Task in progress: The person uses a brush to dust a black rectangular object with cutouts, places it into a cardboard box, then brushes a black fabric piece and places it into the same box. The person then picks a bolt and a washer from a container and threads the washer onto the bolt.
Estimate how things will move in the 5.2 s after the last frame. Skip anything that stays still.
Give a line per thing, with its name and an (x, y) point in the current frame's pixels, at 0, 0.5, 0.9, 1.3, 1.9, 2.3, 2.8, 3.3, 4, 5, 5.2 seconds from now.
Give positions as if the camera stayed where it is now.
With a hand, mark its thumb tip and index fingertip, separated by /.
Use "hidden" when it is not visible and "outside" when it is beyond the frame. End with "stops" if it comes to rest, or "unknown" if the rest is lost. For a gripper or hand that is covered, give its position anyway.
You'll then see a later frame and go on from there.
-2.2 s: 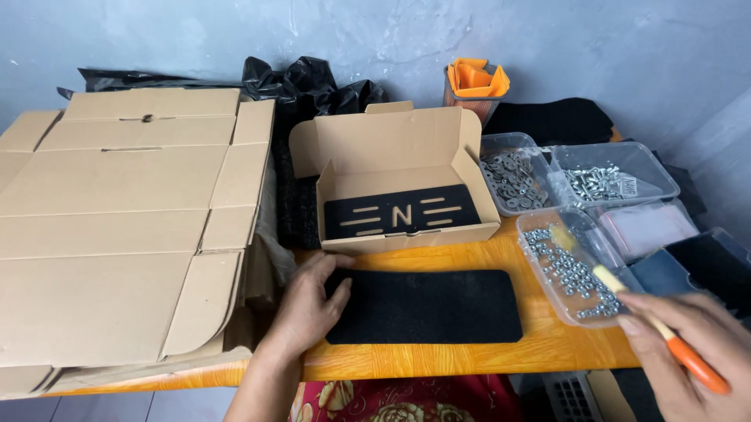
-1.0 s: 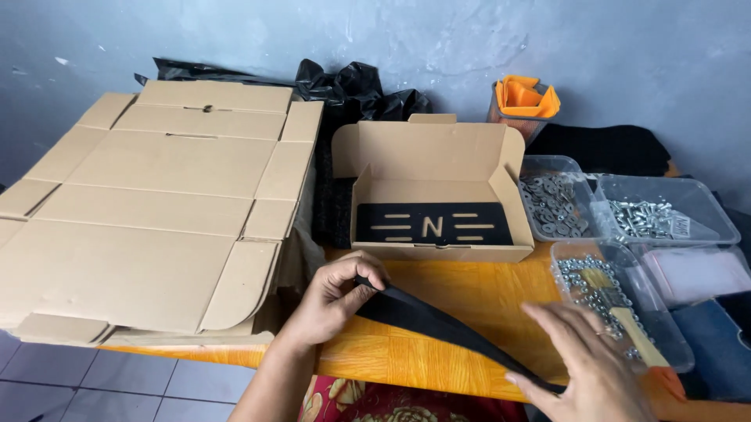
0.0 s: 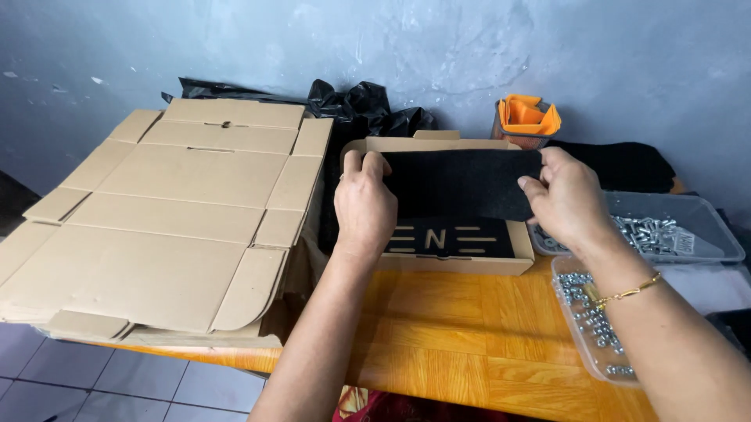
black fabric piece: (458, 184) (445, 230) (443, 232) (443, 235) (444, 237) (446, 239) (447, 238) (447, 241) (447, 240) (442, 233) (443, 234)
left hand: (372, 182)/(383, 174) (385, 204)/(389, 200) (393, 209)/(390, 208) (396, 213)/(390, 213) (421, 214)/(413, 205) (438, 236)/(432, 217) (434, 235)/(431, 219) (421, 231)/(427, 226) (417, 233)/(432, 224) (454, 241)/(430, 242) (449, 238)/(426, 239)
right hand: (527, 180)/(535, 163) (485, 200)/(487, 192) (495, 205)/(497, 217) (487, 212)/(495, 205) (469, 243)/(465, 218) (468, 248)/(465, 220) (474, 242)/(479, 226) (487, 229)/(493, 219) (477, 204)/(478, 214) (464, 233)/(464, 225) (464, 234)/(468, 225)

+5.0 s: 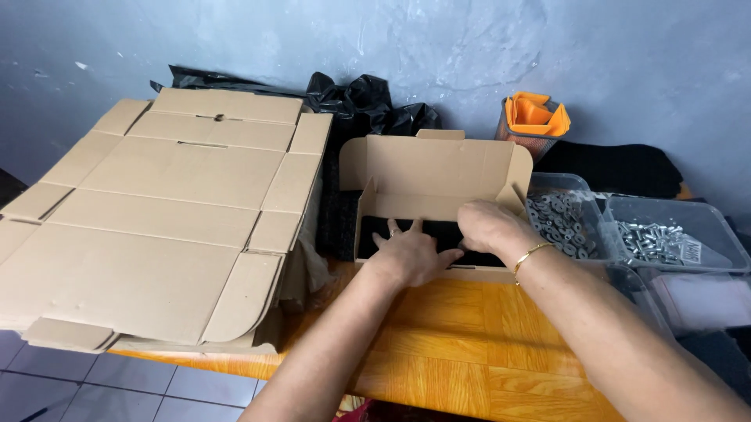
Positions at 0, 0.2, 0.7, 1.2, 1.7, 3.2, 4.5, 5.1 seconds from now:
left hand: (455, 250)/(429, 249) (450, 248)/(426, 247) (436, 242)/(414, 237) (423, 237)/(396, 233) (400, 236)/(394, 230) (422, 250)/(423, 237) (414, 252)/(438, 236) (413, 252)/(438, 234)
right hand: (465, 239)/(464, 230) (464, 240)/(469, 230) (464, 242)/(470, 230) (464, 245)/(471, 231) (464, 246)/(472, 233) (451, 248)/(444, 229) (477, 230)/(479, 224) (483, 223)/(476, 211)

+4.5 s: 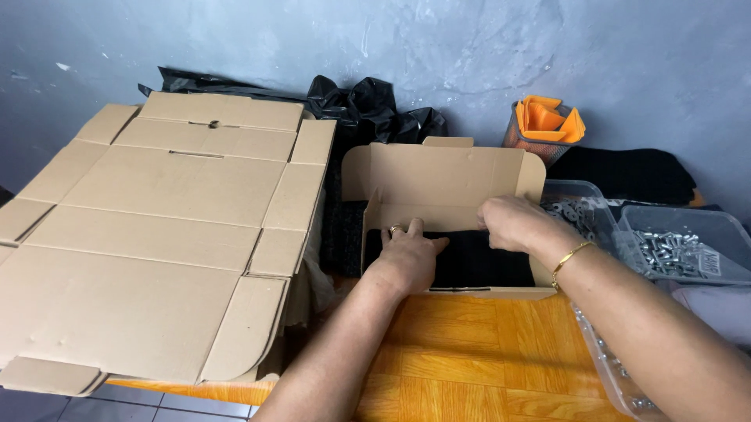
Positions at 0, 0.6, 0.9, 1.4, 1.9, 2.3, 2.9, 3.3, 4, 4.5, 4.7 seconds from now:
black fabric piece: (454, 259) (452, 261) (452, 261) (452, 264) (455, 261) (454, 261) (465, 260) stops
left hand: (423, 263)/(447, 246) (421, 264)/(446, 244) (423, 262)/(446, 244) (423, 263)/(445, 246) (421, 268)/(439, 245) (428, 279)/(438, 245) (457, 255)/(439, 240) (482, 306)/(452, 245) (472, 296)/(456, 248) (486, 305)/(455, 240) (485, 304)/(455, 238)
right hand: (486, 238)/(487, 232) (494, 233)/(485, 219) (493, 224)/(491, 229) (453, 235)/(462, 244) (491, 241)/(500, 242) (472, 276)/(503, 256) (489, 284)/(503, 259) (491, 285)/(505, 259) (490, 258)/(485, 235) stops

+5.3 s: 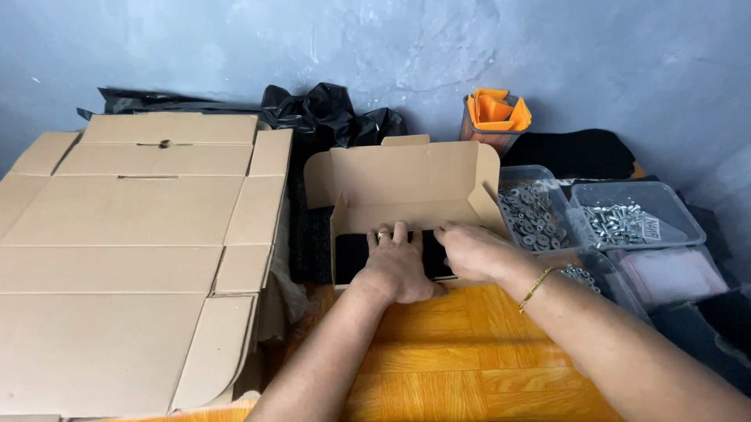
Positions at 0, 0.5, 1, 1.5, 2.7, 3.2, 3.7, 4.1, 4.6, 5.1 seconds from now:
black fabric piece: (429, 254) (439, 249) (459, 255) stops
small silver bolt: hidden hidden hidden hidden (438, 228) (442, 220) (443, 219) (444, 220) (460, 233) (457, 229)
flat metal washer: hidden hidden hidden hidden hidden hidden hidden hidden (482, 229) (459, 229)
left hand: (451, 296)/(419, 235) (465, 295)/(420, 230) (447, 221)/(438, 225) (440, 222)/(433, 233) (435, 222)/(448, 225) (434, 228)/(438, 221) (436, 224)/(439, 219) (440, 225)/(441, 221) (451, 238)/(457, 232) (453, 232)/(456, 227)
right hand: (443, 257)/(435, 240) (461, 237)/(454, 219) (630, 203)/(627, 207) (603, 228)/(619, 217) (445, 234)/(440, 223) (509, 189)/(500, 181) (525, 231)/(529, 219) (544, 217)/(534, 208) (491, 229)/(477, 217) (466, 225)/(456, 217)

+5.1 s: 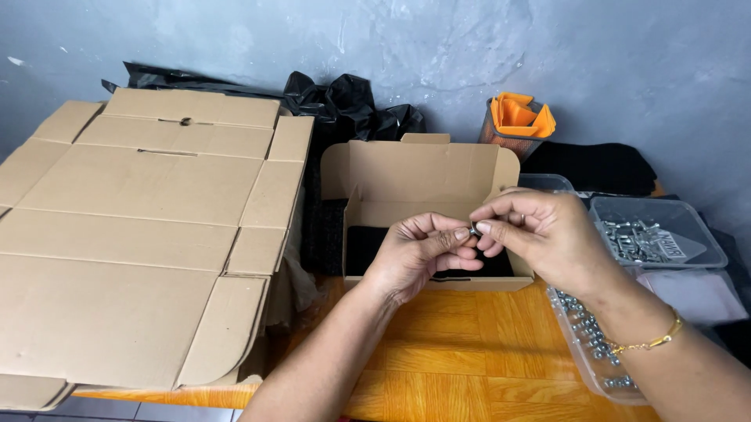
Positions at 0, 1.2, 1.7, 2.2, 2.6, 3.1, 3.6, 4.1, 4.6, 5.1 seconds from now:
open cardboard box: (427, 215) (427, 215) (427, 215) (427, 215) (427, 215) (427, 215) (427, 222) (430, 243) stops
small silver bolt: (471, 231) (467, 239) (459, 242) (455, 238) (437, 221) (436, 218) (423, 261) (435, 241) (449, 244) (452, 249)
flat metal washer: (474, 231) (466, 239) (458, 242) (454, 238) (436, 220) (435, 218) (434, 230) (433, 241) (448, 244) (450, 249)
small silver nut: hidden hidden hidden hidden hidden (522, 248) (493, 245) (471, 243) (456, 246) (457, 251)
left hand: (466, 234)/(470, 229) (462, 236)/(466, 220) (455, 239)/(466, 234) (455, 236)/(458, 232) (437, 221)/(440, 217) (434, 213)/(439, 218) (417, 257)/(427, 257) (433, 238)/(437, 240) (441, 243)/(449, 240) (441, 247)/(450, 245)
right hand: (481, 227)/(472, 219) (485, 246)/(478, 227) (595, 307)/(580, 317) (571, 299)/(571, 312) (574, 308)/(583, 317) (521, 258)/(514, 237) (458, 279)/(452, 279) (467, 253)/(466, 240) (457, 249)/(454, 239) (453, 257)/(455, 250)

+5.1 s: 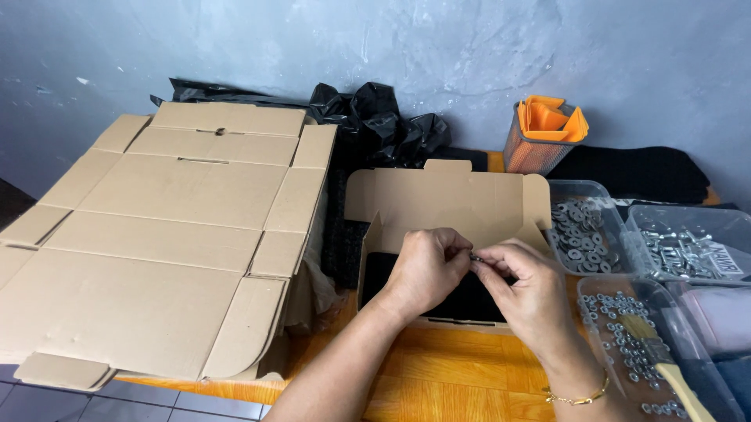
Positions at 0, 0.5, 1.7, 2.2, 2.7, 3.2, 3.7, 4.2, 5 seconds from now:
left hand: (462, 254)/(471, 253) (463, 255)/(471, 252) (461, 253)/(470, 255) (461, 253)/(469, 257) (460, 255)/(471, 260) (461, 258)/(473, 263) (467, 255)/(477, 260) (473, 240)/(477, 255) (476, 246)/(479, 258)
right hand: (473, 265)/(476, 258) (475, 267)/(479, 267) (472, 267)/(480, 271) (474, 270)/(478, 262) (477, 268)/(471, 252) (477, 268)/(471, 258) (480, 262)/(476, 255) (492, 254)/(489, 247) (494, 257)/(489, 247)

